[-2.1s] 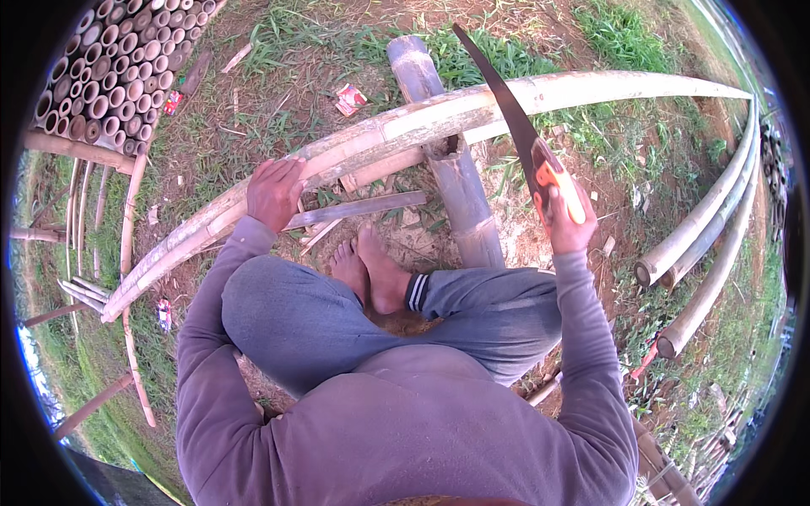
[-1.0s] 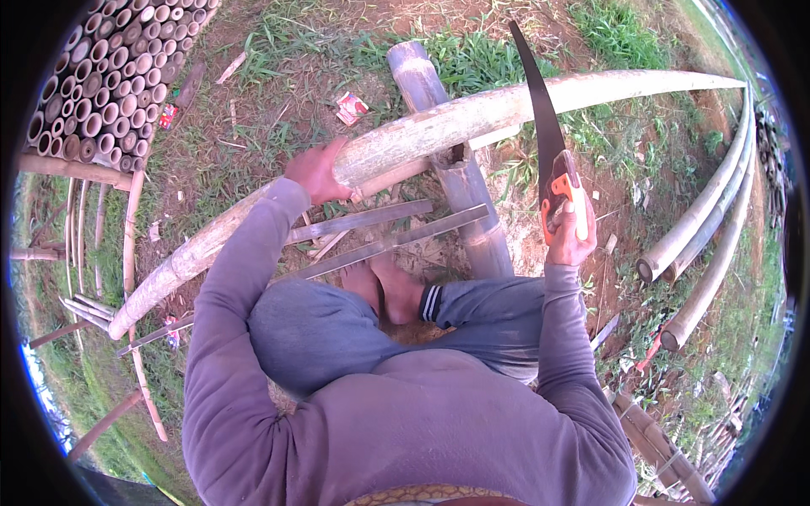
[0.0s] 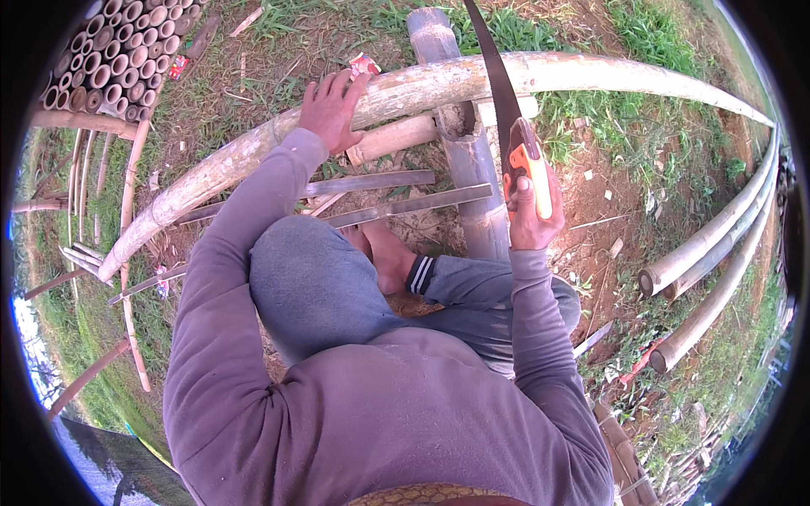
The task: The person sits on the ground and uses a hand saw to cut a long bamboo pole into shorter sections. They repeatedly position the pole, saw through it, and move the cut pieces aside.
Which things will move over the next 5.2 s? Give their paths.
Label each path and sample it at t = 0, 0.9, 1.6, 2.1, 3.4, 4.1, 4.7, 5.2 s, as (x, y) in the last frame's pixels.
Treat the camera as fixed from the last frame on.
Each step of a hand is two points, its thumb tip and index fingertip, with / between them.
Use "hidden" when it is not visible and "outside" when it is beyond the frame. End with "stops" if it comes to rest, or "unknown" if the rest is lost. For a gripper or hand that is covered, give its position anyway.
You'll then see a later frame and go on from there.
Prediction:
hand saw with orange handle: (509, 111) (501, 115) (512, 154) (518, 179) (505, 121) (482, 49) (474, 43) (481, 45)
left hand: (359, 131)/(363, 74) (382, 116)/(375, 74) (383, 115)/(372, 79) (379, 113)/(373, 77) (382, 114)/(380, 70) (380, 106)/(377, 60) stops
right hand: (522, 176)/(537, 159) (525, 188)/(538, 167) (536, 231)/(551, 206) (534, 256)/(548, 230) (529, 188)/(533, 175) (511, 96)/(518, 86) (507, 90)/(514, 80) (510, 96)/(516, 87)

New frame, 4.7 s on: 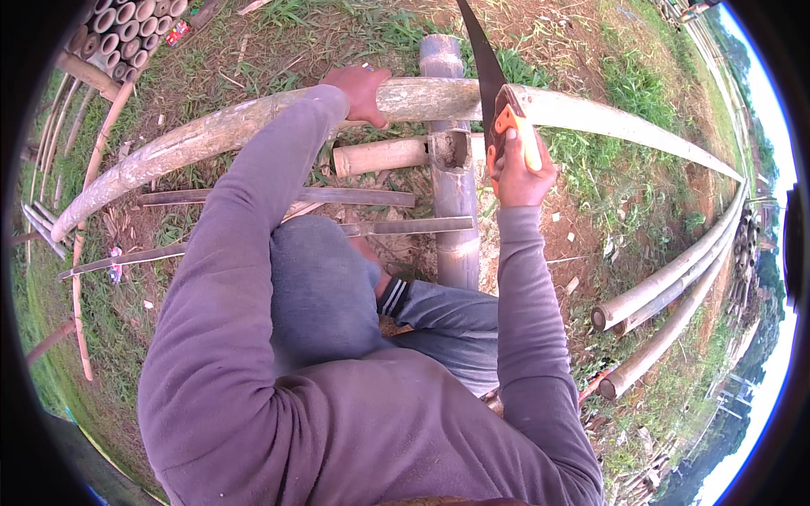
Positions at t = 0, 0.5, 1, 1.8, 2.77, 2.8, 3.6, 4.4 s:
hand saw with orange handle: (491, 83) (496, 86) (496, 91) (507, 171) (496, 104) (498, 128) (508, 203) (491, 75)
right hand: (512, 135)/(518, 125) (512, 139)/(517, 132) (510, 144)/(515, 135) (530, 246)/(531, 240) (512, 174)/(515, 172) (514, 194)/(517, 190) (513, 272)/(524, 265) (510, 122)/(511, 128)

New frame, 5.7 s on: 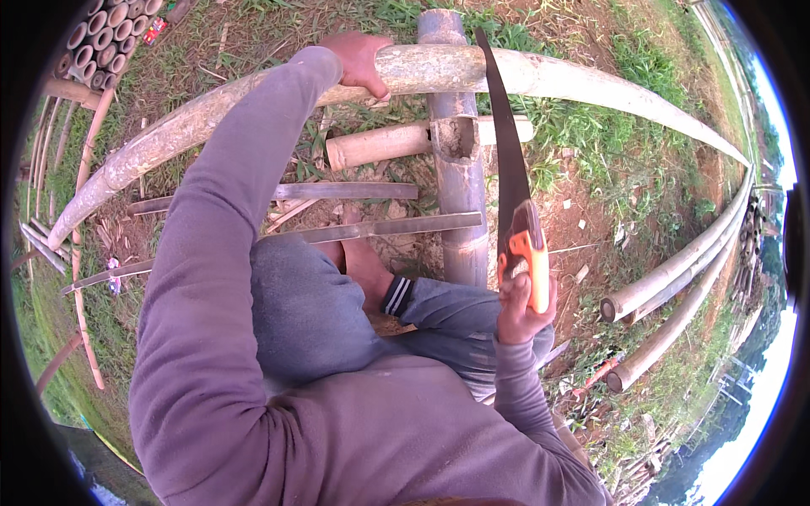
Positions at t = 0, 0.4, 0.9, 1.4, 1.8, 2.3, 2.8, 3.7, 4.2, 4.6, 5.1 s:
hand saw with orange handle: (513, 181) (500, 71) (498, 47) (512, 144) (495, 38) (501, 34) (505, 45) (501, 117) (512, 110) (512, 105) (515, 115)
long thick bamboo pole: (423, 68) (425, 69) (424, 52) (426, 49) (426, 45) (432, 46) (435, 50) (430, 77) (432, 83) stops
left hand: (379, 98)/(388, 48) (386, 100)/(396, 40) (388, 78)/(400, 33) (394, 77)/(394, 34) (395, 71)/(400, 28) (400, 73)/(401, 29) (404, 73)/(406, 27) (402, 103)/(409, 56) (396, 114)/(400, 63) stops
right hand: (519, 267)/(525, 255) (513, 138)/(518, 136) (509, 116)/(523, 102) (526, 241)/(541, 216) (514, 93)/(530, 78) (517, 82)/(529, 71) (523, 96)/(534, 86) (504, 189)/(522, 171) (526, 179)/(539, 161) (536, 174)/(545, 156) (538, 183)/(544, 167)

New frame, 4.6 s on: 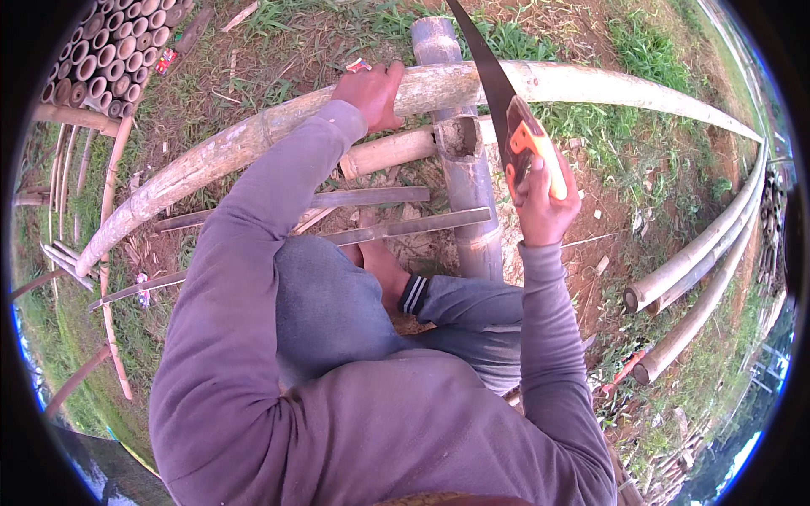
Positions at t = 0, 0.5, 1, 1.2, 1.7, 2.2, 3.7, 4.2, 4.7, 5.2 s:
hand saw with orange handle: (501, 99) (505, 108) (517, 140) (493, 77) (489, 63) (496, 76) (502, 100) (510, 136) (534, 184) (538, 195)
long thick bamboo pole: (423, 87) (428, 90) (431, 90) (426, 84) (429, 83) (432, 87) (428, 96) (431, 100) (438, 101) (438, 100)
right hand: (532, 162)/(540, 144) (535, 170)/(540, 154) (555, 210)/(558, 189) (520, 126)/(527, 112) (522, 102)/(520, 94) (526, 126)/(526, 116) (533, 162)/(538, 145) (547, 214)/(552, 191) (560, 257)/(564, 231) (569, 263)/(572, 236)

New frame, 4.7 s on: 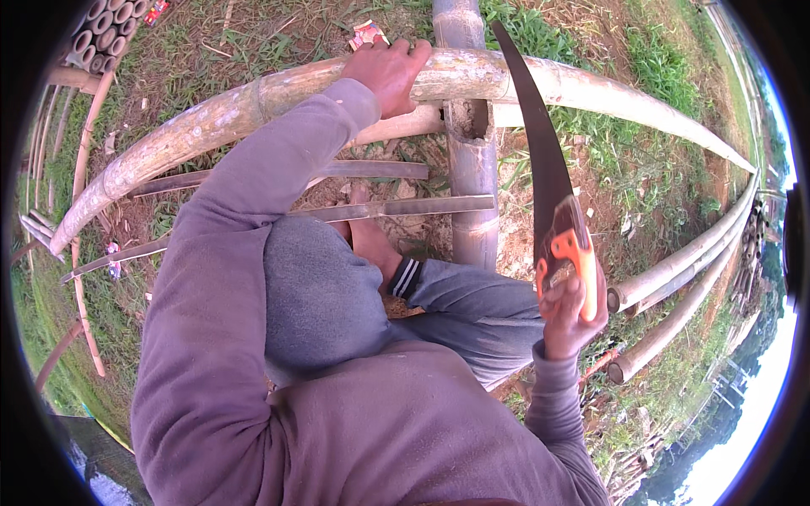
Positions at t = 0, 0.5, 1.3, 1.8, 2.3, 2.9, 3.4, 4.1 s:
hand saw with orange handle: (552, 180) (554, 192) (523, 66) (518, 100) stops
long thick bamboo pole: (443, 75) (443, 74) (437, 68) (502, 55) (445, 56) (391, 77) (425, 66) (425, 66)
left hand: (402, 97)/(417, 48) (405, 99)/(419, 50) (404, 93)/(411, 46) (391, 81)/(408, 26) (374, 88)/(402, 26) (318, 120)/(314, 70) (268, 213)/(270, 208) (255, 208)/(258, 201)
right hand: (570, 259)/(575, 232) (578, 266)/(582, 238) (550, 116)/(550, 103) (476, 310)/(524, 299) (482, 361)/(488, 353) (544, 326)/(563, 319) (512, 247)/(524, 233) (497, 265)/(515, 250)

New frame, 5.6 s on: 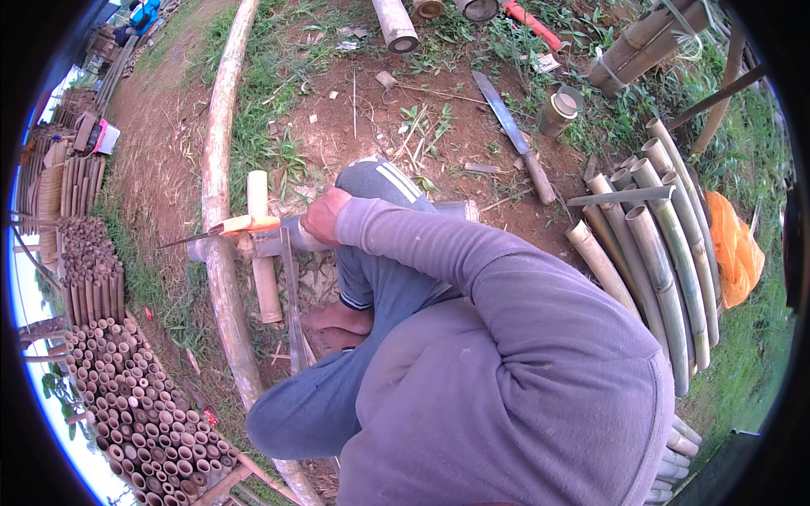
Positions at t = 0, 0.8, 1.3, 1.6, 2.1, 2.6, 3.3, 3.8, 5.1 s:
hand saw with orange handle: (218, 230) (218, 230) (218, 230) (218, 230) (218, 230) (225, 223) (228, 210) (228, 210) (202, 260)
long thick bamboo pole: (221, 281) (221, 281) (221, 281) (221, 281) (221, 281) (248, 287) (259, 287) (257, 265) (238, 268)
left hand: (289, 352)/(289, 348) (280, 331)/(280, 327) (279, 322)/(280, 318) (294, 343)/(294, 338) (275, 358)/(267, 358) (265, 338)/(231, 332) (265, 399)/(269, 375) (269, 405)/(266, 384) (233, 296)/(205, 297)
right hand: (321, 231)/(321, 225) (311, 238)/(314, 234) (312, 239)/(316, 235) (329, 234)/(325, 218) (268, 217)/(255, 193) (268, 213)/(270, 204) (236, 153)/(252, 163) (222, 171)/(234, 169) (231, 248)/(237, 236)

